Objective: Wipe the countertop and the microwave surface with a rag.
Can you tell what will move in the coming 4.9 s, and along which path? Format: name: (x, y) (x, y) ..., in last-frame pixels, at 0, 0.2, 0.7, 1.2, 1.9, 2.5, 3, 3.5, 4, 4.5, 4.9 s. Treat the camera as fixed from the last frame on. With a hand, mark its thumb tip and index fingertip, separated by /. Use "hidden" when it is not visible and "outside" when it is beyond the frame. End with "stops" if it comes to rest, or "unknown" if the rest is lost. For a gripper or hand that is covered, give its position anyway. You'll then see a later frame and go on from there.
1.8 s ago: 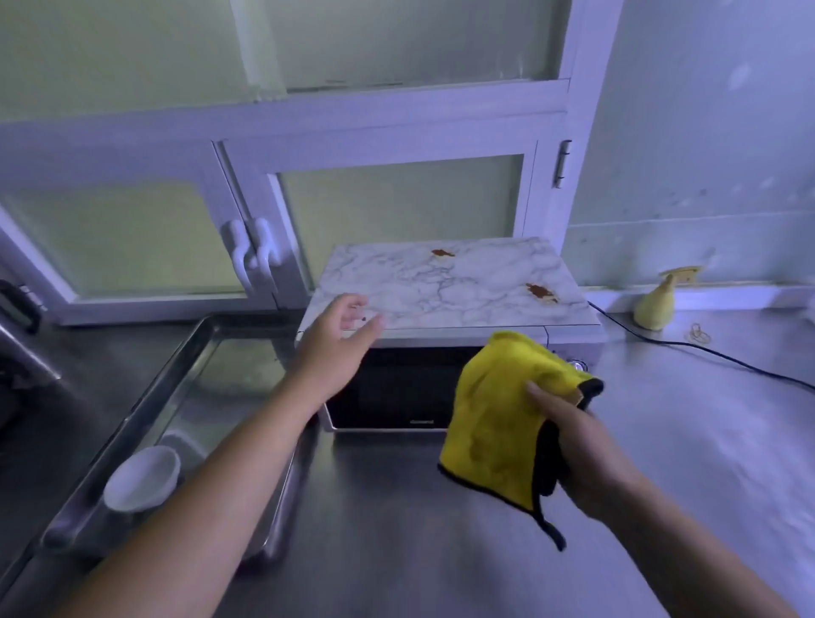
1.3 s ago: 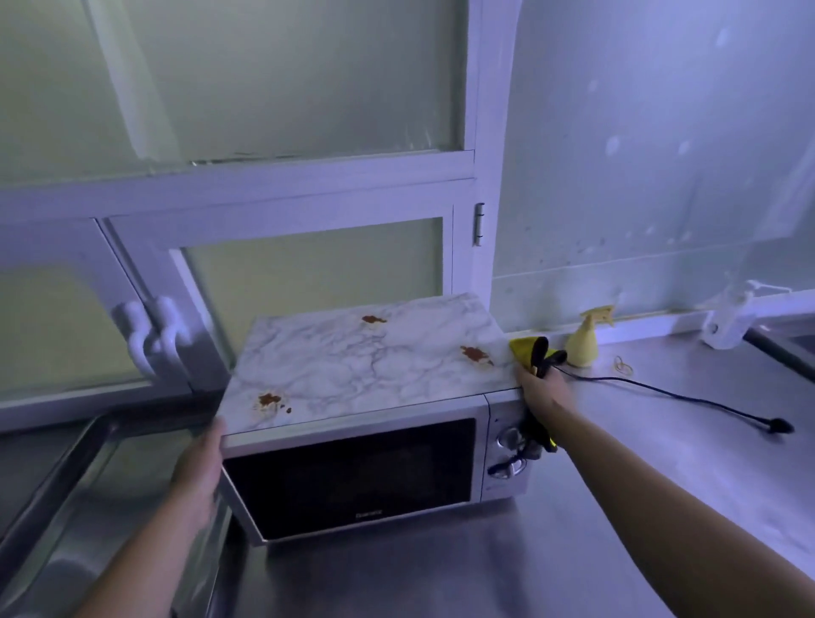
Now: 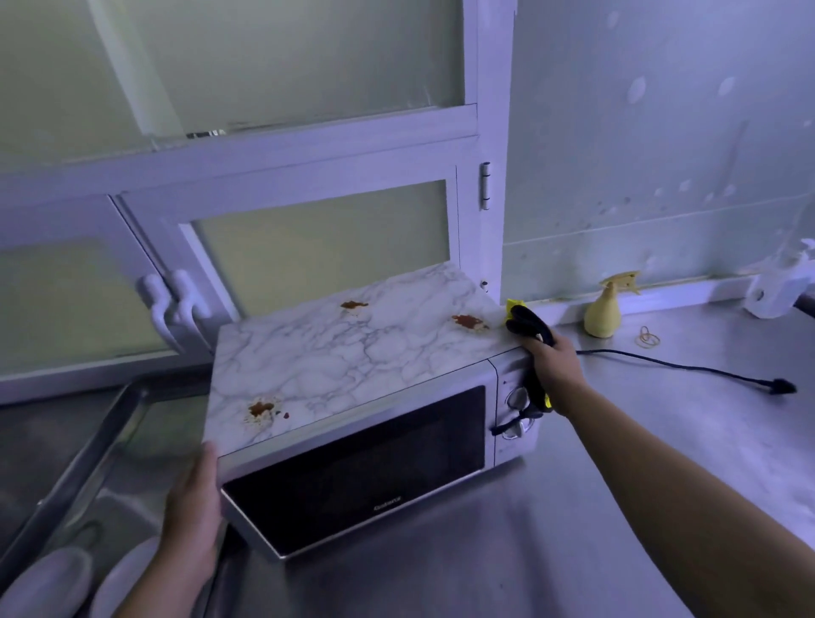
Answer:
yellow rag with black trim: (531, 342) (530, 341) (543, 376) (574, 474) (584, 462) (670, 504) (493, 364) (502, 394) (521, 464) outside (674, 617)
microwave with marble-patterned top: (369, 401) (368, 400) (373, 404) (384, 428) (378, 452) (363, 449) stops
left hand: (209, 440)/(225, 452) (207, 442)/(225, 445) (202, 437)/(223, 434) (199, 418)/(220, 428) (157, 499)/(186, 501) (234, 515)/(237, 472) (369, 424)/(355, 398) (367, 428)/(356, 394) (374, 427)/(357, 402) stops
right hand: (515, 337)/(511, 321) (518, 335)/(517, 328) (537, 370)/(534, 365) (566, 485)/(565, 454) (579, 479)/(572, 452) (686, 442)/(676, 452) (475, 384)/(470, 360) (484, 432)/(468, 384) (503, 516)/(496, 442) outside (774, 564)/(687, 548)

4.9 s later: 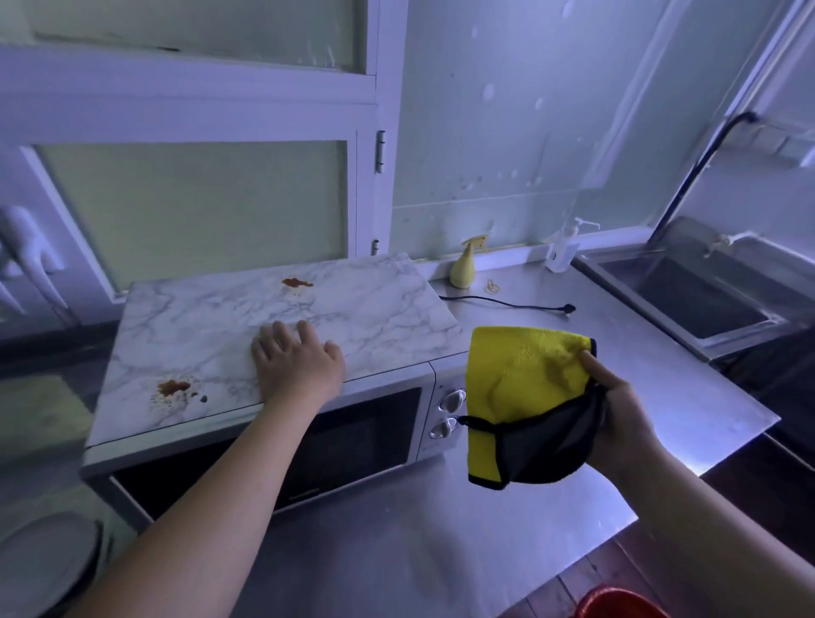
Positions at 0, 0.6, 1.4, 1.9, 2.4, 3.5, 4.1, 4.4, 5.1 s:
yellow rag with black trim: (531, 401) (440, 348) (420, 318) (393, 273) (429, 333) (396, 313) (302, 286) (301, 283) (336, 378)
left hand: (323, 342)/(298, 329) (321, 344)/(297, 328) (326, 343)/(300, 321) (327, 345)/(301, 326) (325, 343)/(301, 326) (121, 350)/(123, 373) (117, 349)/(121, 374) (115, 350)/(119, 376) (121, 349)/(106, 361)
right hand: (573, 355)/(535, 366) (404, 381)/(397, 345) (375, 307)/(392, 278) (354, 264)/(366, 247) (376, 328)/(391, 296) (345, 297)/(348, 286) (238, 276)/(252, 256) (236, 270)/(257, 254) (258, 371)/(282, 326)

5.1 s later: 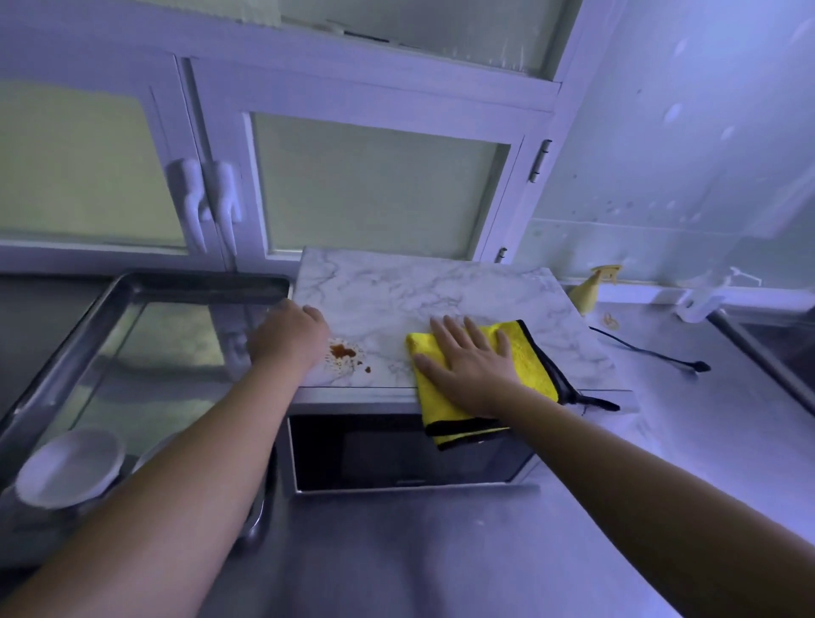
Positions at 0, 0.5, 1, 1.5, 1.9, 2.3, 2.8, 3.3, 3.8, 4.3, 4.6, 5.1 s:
yellow rag with black trim: (484, 380) (487, 391) (468, 323) (433, 281) (434, 278) (461, 334) (466, 392) (372, 354) (372, 315) (364, 261) (349, 283) (359, 373)
left hand: (302, 303)/(282, 310) (302, 303)/(282, 310) (299, 302)/(289, 318) (300, 299)/(302, 324) (296, 303)/(298, 335) (294, 303)/(288, 324) (298, 303)/(284, 314) (296, 302)/(297, 310) (287, 308)/(293, 305) (288, 305)/(297, 303) (281, 288)/(257, 268) (284, 291)/(306, 300)
right hand: (419, 355)/(434, 315) (426, 369)/(442, 326) (414, 294)/(423, 275) (390, 254)/(396, 246) (394, 255)/(402, 255) (400, 342)/(413, 294) (411, 382)/(399, 357) (297, 330)/(326, 303) (309, 295)/(331, 270) (306, 247)/(321, 235) (288, 285)/(295, 256) (283, 386)/(282, 340)

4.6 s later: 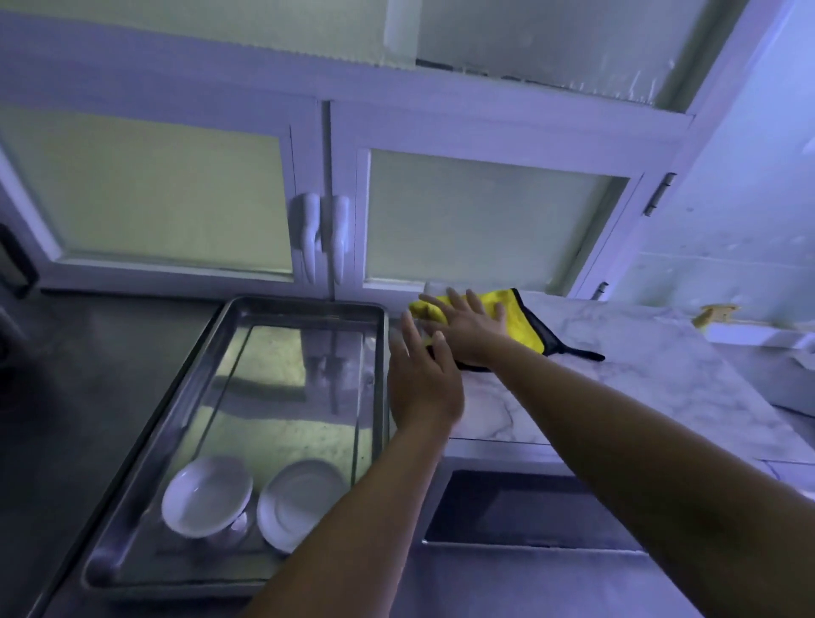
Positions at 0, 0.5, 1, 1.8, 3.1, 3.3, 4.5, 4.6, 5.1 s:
yellow rag with black trim: (481, 325) (533, 432) (531, 346) (580, 384) (621, 388) (689, 436) (726, 388) (696, 352) (676, 339)
left hand: (434, 333)/(403, 310) (430, 334)/(445, 343) (441, 362)/(422, 336) (441, 360)/(427, 355) (482, 364)/(456, 332) (501, 368)/(481, 332) (601, 374)/(561, 334) stops
right hand: (421, 325)/(423, 294) (455, 441)/(443, 389) (478, 348)/(464, 320) (525, 394)/(500, 351) (565, 392)/(546, 351) (633, 449)/(596, 400) (686, 395)/(654, 358) (656, 356)/(632, 327) (663, 329)/(661, 310)

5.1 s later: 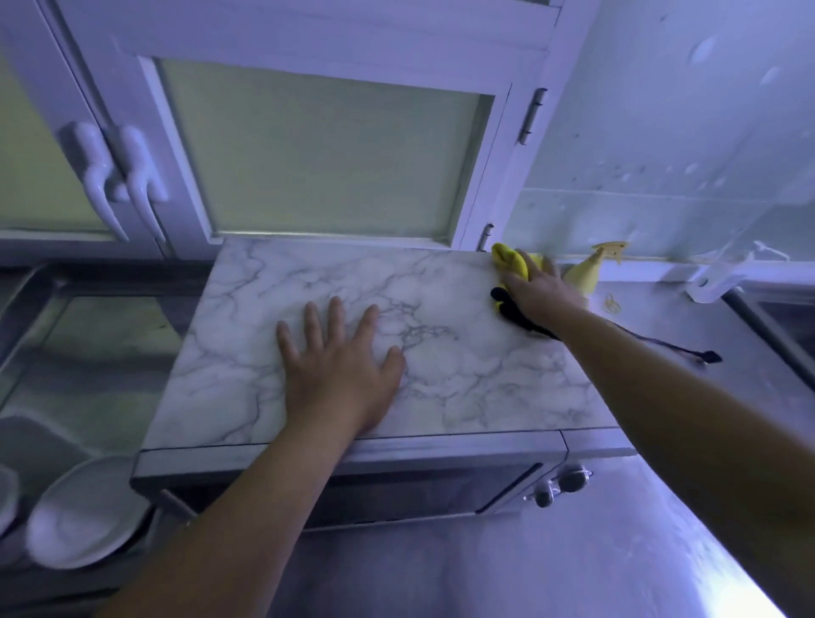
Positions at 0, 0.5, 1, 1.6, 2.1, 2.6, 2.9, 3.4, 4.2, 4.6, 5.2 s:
yellow rag with black trim: (525, 288) (579, 448) outside outside outside outside (505, 594) (479, 580) outside outside outside
microwave with marble-patterned top: (382, 382) (382, 382) (382, 382) (382, 382) (382, 382) (382, 382) (382, 382) (382, 382) (376, 397) (387, 446) (395, 455)
left hand: (395, 343)/(368, 298) (392, 344)/(368, 301) (366, 343)/(375, 336) outside outside (403, 553)/(421, 544) outside/(526, 602) (390, 529)/(418, 503) (236, 360)/(215, 307) (275, 513)/(246, 456) (483, 541)/(487, 465)
right hand: (508, 278)/(514, 255) (548, 431)/(568, 384) outside outside outside (531, 610)/(490, 585) (496, 570)/(444, 573) (497, 540)/(470, 524) outside outside outside

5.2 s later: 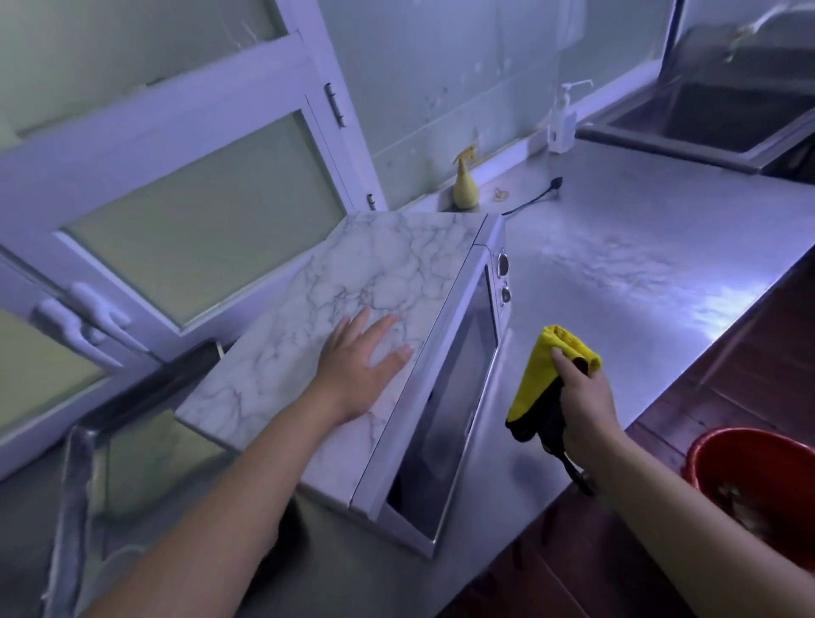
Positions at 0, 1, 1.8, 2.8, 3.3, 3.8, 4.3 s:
yellow rag with black trim: (550, 382) (467, 337) (399, 536) (541, 386) (496, 301) (464, 425) (435, 519)
left hand: (407, 345)/(396, 312) (422, 325)/(416, 292) stops
right hand: (553, 352)/(546, 361) (459, 333)/(466, 309) (386, 544)/(386, 507) (531, 371)/(536, 343) (486, 320)/(483, 303) (455, 448)/(448, 399) (434, 548)/(413, 496)

